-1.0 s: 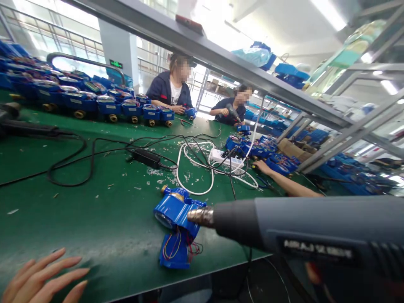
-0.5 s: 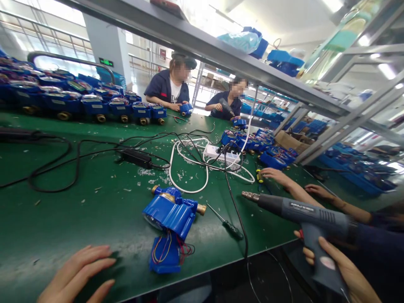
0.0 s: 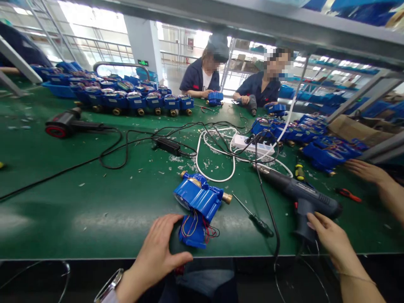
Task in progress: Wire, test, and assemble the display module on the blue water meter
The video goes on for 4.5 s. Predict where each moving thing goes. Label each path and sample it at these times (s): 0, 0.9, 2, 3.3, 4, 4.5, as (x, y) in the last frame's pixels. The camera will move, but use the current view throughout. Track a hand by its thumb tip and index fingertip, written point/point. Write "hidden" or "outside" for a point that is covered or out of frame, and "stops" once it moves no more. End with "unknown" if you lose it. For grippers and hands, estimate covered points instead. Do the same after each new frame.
blue display module cover with wires: (194, 231) (191, 232) (201, 236) (201, 237) (199, 236) (196, 232)
left hand: (191, 254)/(183, 218) (192, 246)/(190, 213) (189, 244)/(189, 222) (192, 224)/(195, 221) (189, 217)/(188, 221) (183, 214)/(182, 215)

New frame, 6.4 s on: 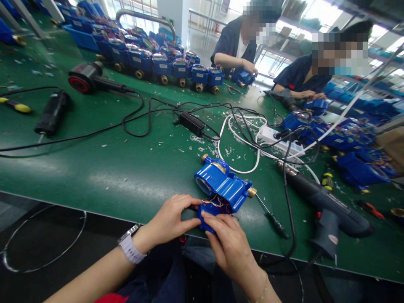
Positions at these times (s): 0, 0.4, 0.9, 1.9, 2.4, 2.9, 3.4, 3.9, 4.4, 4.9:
blue display module cover with wires: (211, 216) (212, 219) (211, 219) (212, 229) (213, 229) (215, 231) (215, 232) (214, 229) stops
left hand: (200, 219)/(203, 206) (205, 210)/(209, 206) (205, 204)/(205, 206) (208, 211)/(206, 216) (212, 217)/(210, 219) (211, 227)/(214, 226) (214, 219)/(216, 220) (212, 209)/(208, 211) (213, 210)/(208, 215) (214, 212)/(210, 218)
right hand: (212, 230)/(202, 221) (217, 232)/(210, 232) (206, 233)/(201, 228) (212, 217)/(209, 220) (213, 217)/(209, 219) (217, 216)/(212, 215) (217, 224)/(208, 217) (216, 220)/(210, 221) (212, 218)/(208, 223) (212, 219)/(210, 221)

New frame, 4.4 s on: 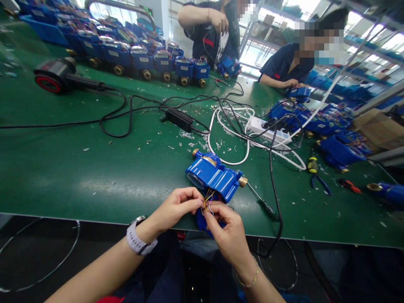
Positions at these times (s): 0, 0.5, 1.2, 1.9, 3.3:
left hand: (204, 202)/(200, 208) (206, 204)/(203, 210) (202, 208)/(204, 211) (204, 206)/(205, 209) (197, 190)/(192, 198)

